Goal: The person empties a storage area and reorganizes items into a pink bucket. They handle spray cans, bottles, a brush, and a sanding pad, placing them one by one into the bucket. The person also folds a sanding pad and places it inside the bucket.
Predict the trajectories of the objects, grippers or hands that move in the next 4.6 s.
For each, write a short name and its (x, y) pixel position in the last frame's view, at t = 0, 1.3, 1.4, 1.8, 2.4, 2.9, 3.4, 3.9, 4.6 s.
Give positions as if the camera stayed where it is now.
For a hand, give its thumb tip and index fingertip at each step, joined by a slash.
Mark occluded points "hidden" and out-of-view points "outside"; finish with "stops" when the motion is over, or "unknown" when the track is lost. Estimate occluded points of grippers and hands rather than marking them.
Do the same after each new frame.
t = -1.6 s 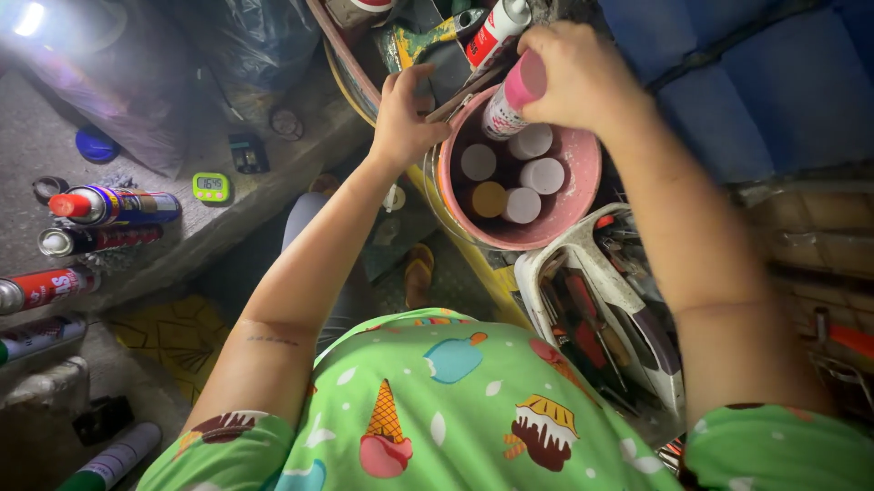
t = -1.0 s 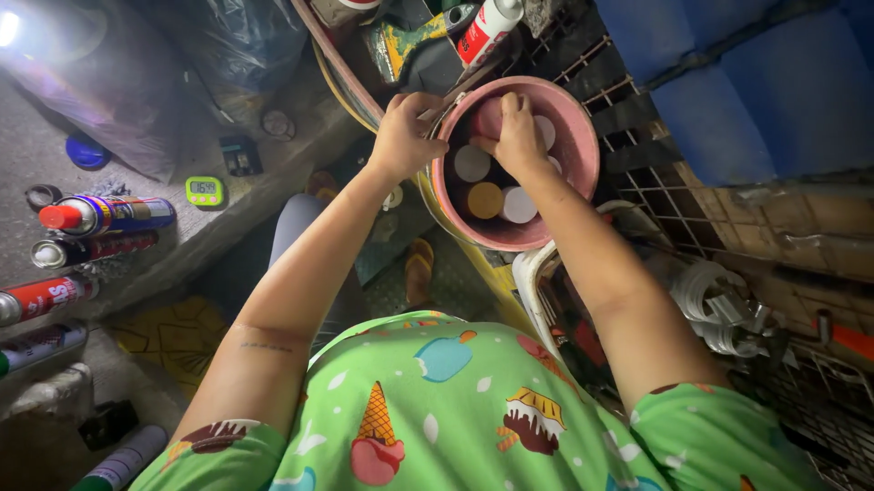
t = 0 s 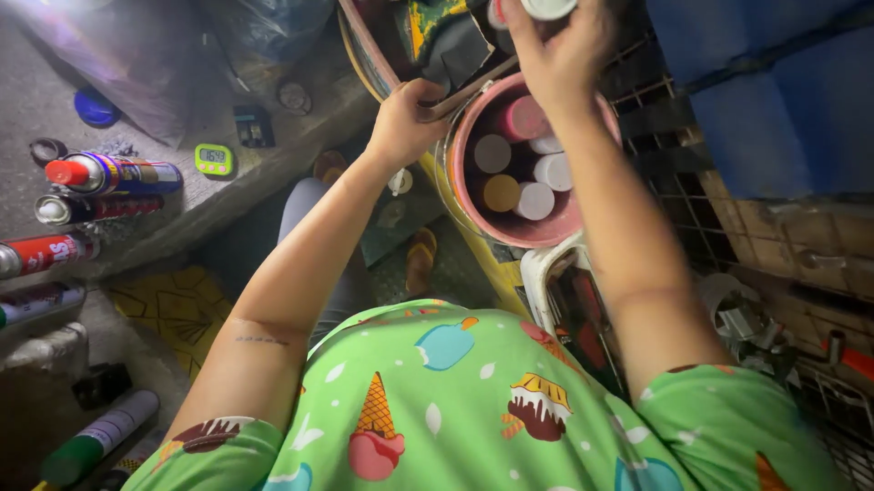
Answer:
red and white sealant tube: hidden (535, 177) (534, 174) (608, 97) hidden hidden hidden hidden hidden
green-capped white spray can: (102, 436) (102, 436) (102, 436) (102, 436) (102, 436) (115, 469) outside (264, 396) (630, 231)
left hand: (443, 124)/(438, 90) (471, 142)/(470, 110) (463, 140)/(460, 109) (355, 178)/(341, 154) (339, 280)/(323, 266) (171, 436)/(144, 430) (183, 438)/(180, 425) (328, 345)/(309, 286) (511, 272)/(517, 227)

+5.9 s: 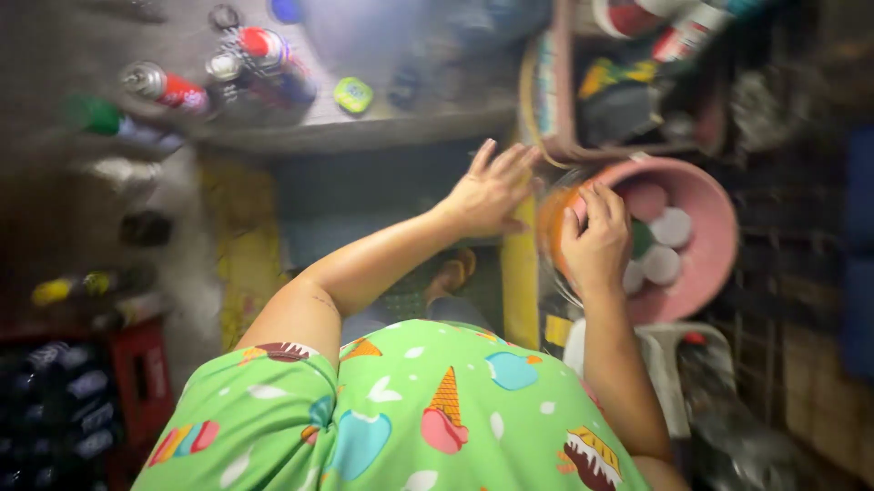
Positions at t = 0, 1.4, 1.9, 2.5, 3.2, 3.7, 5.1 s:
green-capped white spray can: (126, 127) (176, 157) (442, 210) (827, 293) (723, 252) (700, 251) (688, 258)
red butane gas can: (167, 87) (167, 87) (167, 87) (167, 87) (167, 87) (167, 87) (183, 108)
left hand: (516, 229)/(534, 180) (184, 166)/(140, 142) (422, 229)/(447, 173) (639, 250)/(657, 223) (614, 291)/(613, 233) (611, 284)/(624, 234) (195, 120)/(156, 84)
right hand: (568, 213)/(582, 190) (402, 281)/(401, 263) (449, 261)/(491, 210) (746, 278)/(838, 293) (699, 234)/(765, 238) (684, 233)/(729, 247) (431, 240)/(450, 208)

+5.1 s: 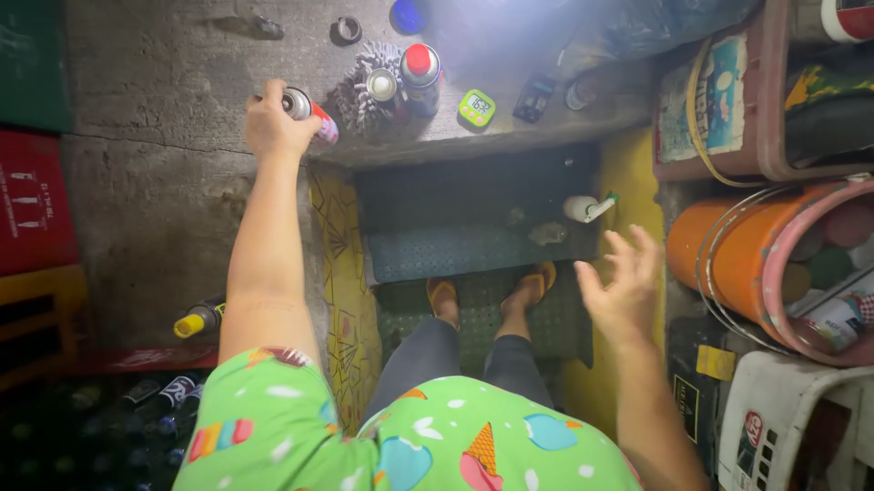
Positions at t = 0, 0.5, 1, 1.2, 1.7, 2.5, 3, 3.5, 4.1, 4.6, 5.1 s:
red butane gas can: (309, 115) (514, 228) (744, 333) (873, 339) (834, 295) outside outside (863, 297) outside outside outside
blue WD-40 can: (421, 78) (421, 78) (426, 64) (477, 65) outside outside outside stops
wide green-bristled paintbrush: (826, 82) (826, 82) (826, 82) (826, 82) (826, 82) (826, 82) (826, 82) (826, 82) (826, 82) (814, 103) (870, 103)
left hand: (321, 127)/(287, 90) (483, 204)/(486, 127) (432, 87)/(424, 43) (471, 82)/(473, 29) outside (864, 287)/outside (838, 214)/(815, 187) (752, 299)/(792, 245) (873, 190)/outside (800, 185)/(848, 129) (808, 174)/(812, 157)
right hand: (581, 267)/(608, 235) (488, 247)/(532, 191) (747, 334)/(805, 335) (866, 330)/outside (819, 262)/outside outside outside (755, 289)/(867, 256) outside outside outside

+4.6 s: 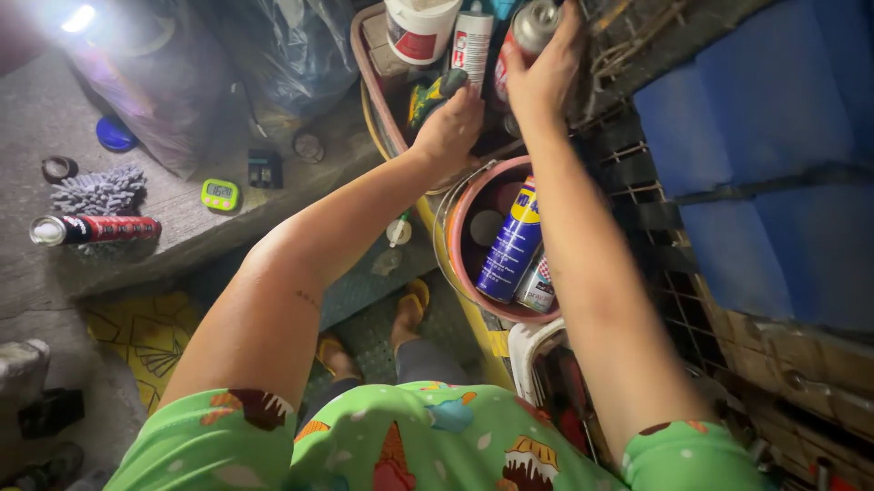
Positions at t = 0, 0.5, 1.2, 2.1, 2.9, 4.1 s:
red and white sealant tube: (470, 52) (470, 52) (470, 52) hidden (513, 110) (550, 155)
wide green-bristled paintbrush: (434, 95) (431, 92) (417, 92) (413, 95) (452, 126) (312, 60)
left hand: (475, 162)/(478, 105) (434, 163)/(431, 147) (420, 147)/(430, 122) (408, 152)/(421, 113) (492, 194)/(482, 161) (353, 84)/(337, 62)
right hand: (512, 44)/(571, 0) (532, 28)/outside (509, 65)/(557, 20) outside (543, 122)/(590, 63) (588, 186)/(677, 137)

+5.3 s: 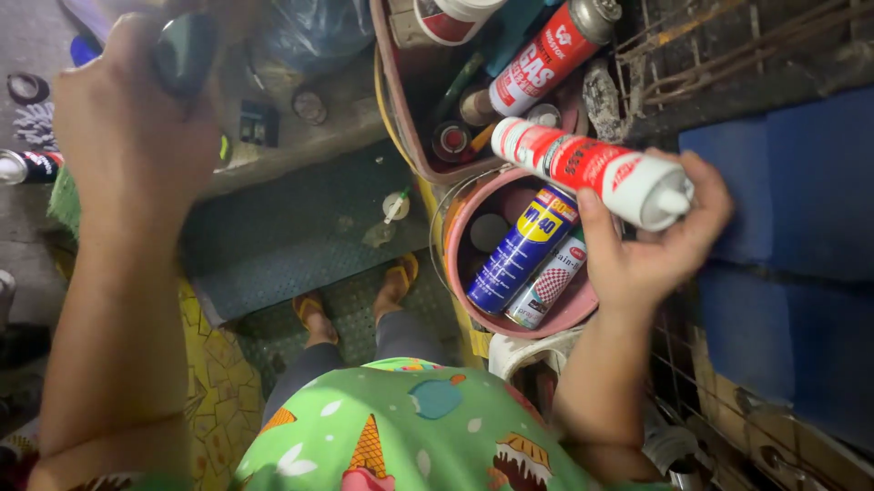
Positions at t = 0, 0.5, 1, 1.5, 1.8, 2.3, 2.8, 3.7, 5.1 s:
red and white sealant tube: (590, 168) (541, 152) (305, 88) (310, 76) (301, 91) stops
wide green-bristled paintbrush: (116, 143) (174, 187) (132, 277) (161, 280) (158, 270) (170, 269) (176, 260) (176, 271) (192, 247)
grey and tan sandpaper sheet: (191, 116) (180, 143) (204, 217) (229, 242) (228, 235) (248, 238) (265, 236) (271, 242) (285, 201)
green scrub brush: (462, 82) (462, 82) (462, 82) (462, 82) (462, 82) (432, 67) (425, 132) (447, 255) (436, 254)
left hand: (223, 68)/(188, 46) (197, 181)/(173, 172) (220, 254)/(219, 252) (240, 275)/(238, 270) (240, 271)/(238, 266) (244, 272)/(250, 262) (250, 267)/(258, 254) (250, 276)/(255, 256) (266, 258)/(273, 231)
right hand: (588, 192)/(687, 167) (537, 173)/(628, 144) (304, 107)/(296, 61) (329, 99)/(314, 27) (458, 49)/(471, 38) (420, 71)/(438, 81) (475, 63)/(497, 85) (419, 247)/(432, 222) (409, 99)/(408, 96)

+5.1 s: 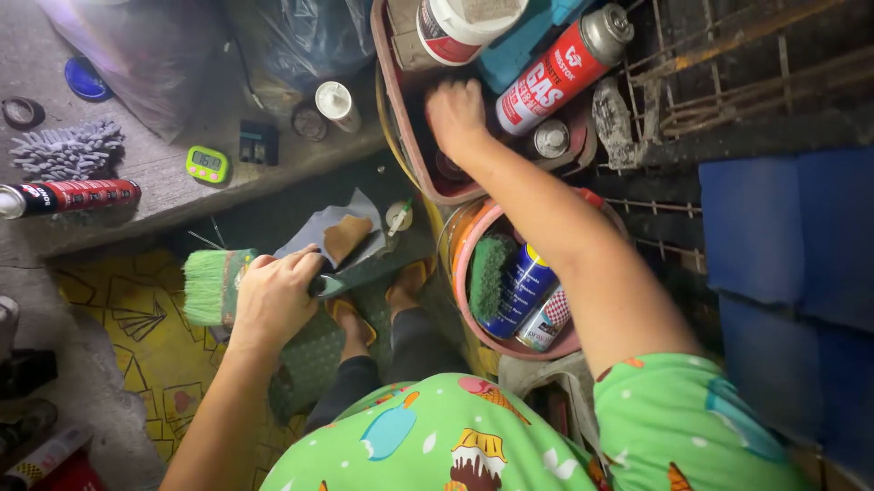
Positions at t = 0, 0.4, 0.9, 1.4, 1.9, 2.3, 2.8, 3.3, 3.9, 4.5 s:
wide green-bristled paintbrush: (240, 288) (264, 252) (255, 249) (233, 248) (228, 238) (277, 214) (278, 261) (233, 293) (244, 295) (260, 297)
grey and tan sandpaper sheet: (335, 236) (369, 224) (363, 218) (346, 215) (344, 196) (324, 158) (255, 150) (158, 187) (198, 187) (217, 181)
small orange-handled paintbrush: (489, 150) (489, 150) (489, 150) (489, 150) (489, 150) (489, 150) (481, 162) (461, 148) (547, 195) hidden
left hand: (313, 290)/(319, 263) (344, 278)/(354, 255) (342, 267)/(350, 251) (321, 269)/(333, 241) (313, 260)/(325, 223) (316, 195)/(295, 188) (252, 184)/(244, 166) (154, 225)/(139, 201) (187, 223)/(186, 201) (199, 220)/(208, 194)
right hand: (443, 102)/(441, 98) (446, 116)/(438, 102) (454, 103)/(454, 106) (493, 105)/(476, 96) (581, 125)/(555, 109) (583, 140)/(570, 120) (492, 163)/(482, 155) (457, 162)/(460, 139) (513, 213)/(529, 196) (464, 201)/(471, 175)

